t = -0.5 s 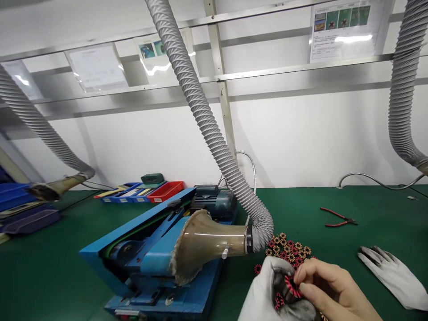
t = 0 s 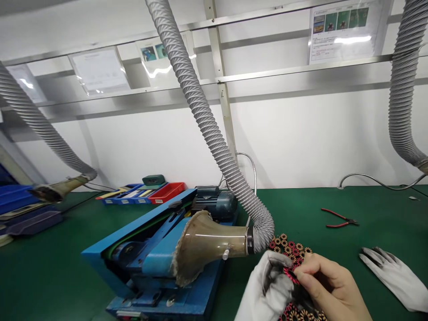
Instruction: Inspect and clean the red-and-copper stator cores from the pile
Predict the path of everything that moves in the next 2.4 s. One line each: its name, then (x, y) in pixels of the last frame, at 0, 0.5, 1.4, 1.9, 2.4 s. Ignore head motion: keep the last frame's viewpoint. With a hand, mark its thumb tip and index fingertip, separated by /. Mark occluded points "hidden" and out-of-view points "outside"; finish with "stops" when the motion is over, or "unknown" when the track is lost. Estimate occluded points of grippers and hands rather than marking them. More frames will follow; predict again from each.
left hand: (289, 275)/(290, 268) (291, 275)/(293, 273) (302, 284)/(290, 265) unknown

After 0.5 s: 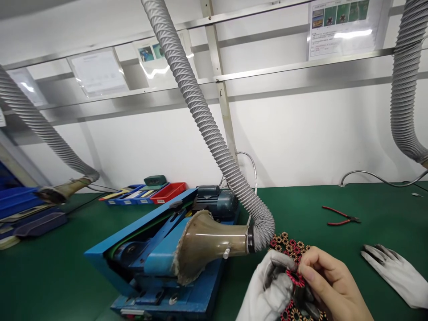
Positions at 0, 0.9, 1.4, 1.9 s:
red-and-copper stator core: (296, 280) (298, 279) (292, 277) (287, 276)
left hand: (290, 274)/(293, 272) (302, 283)/(290, 264) unknown
right hand: (303, 262)/(301, 285) (305, 266)/(304, 276) unknown

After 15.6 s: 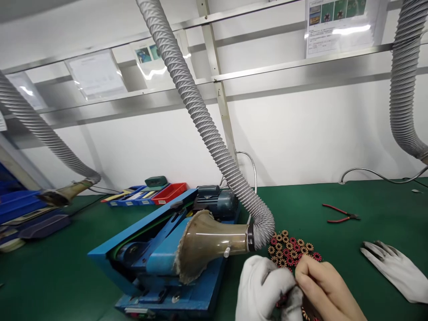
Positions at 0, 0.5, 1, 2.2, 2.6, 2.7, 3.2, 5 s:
red-and-copper stator core: hidden hidden hidden (281, 265) (288, 261) (293, 257) (289, 259) (284, 268)
right hand: (294, 270)/(302, 298) (291, 285)/(288, 290) (321, 252)/(320, 271) (278, 277)/(277, 256) (296, 261)/(285, 251) (302, 256)/(291, 244) (293, 262)/(284, 246) (290, 257)/(275, 255)

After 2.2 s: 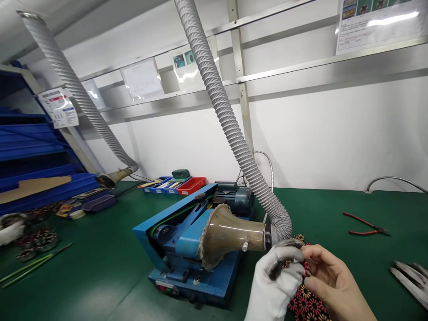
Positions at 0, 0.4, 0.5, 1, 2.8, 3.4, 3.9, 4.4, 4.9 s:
red-and-copper stator core: (306, 267) (315, 264) (320, 261) (315, 263) (309, 271) (300, 273) (299, 274) (307, 270) (301, 268)
left hand: (303, 263)/(305, 261) (289, 255)/(283, 247) (289, 257)/(284, 250) (311, 291)/(314, 262) (312, 289)/(308, 271) (296, 280)/(297, 255) (282, 280)/(281, 254) (274, 267)/(287, 272) (300, 262)/(295, 265)
right hand: (304, 279)/(301, 257) (325, 265)/(310, 254) (331, 262)/(317, 248) (320, 266)/(309, 249) (316, 261)/(299, 257) (308, 279)/(311, 269) (293, 286)/(302, 261) (313, 278)/(305, 248) (304, 273)/(299, 255)

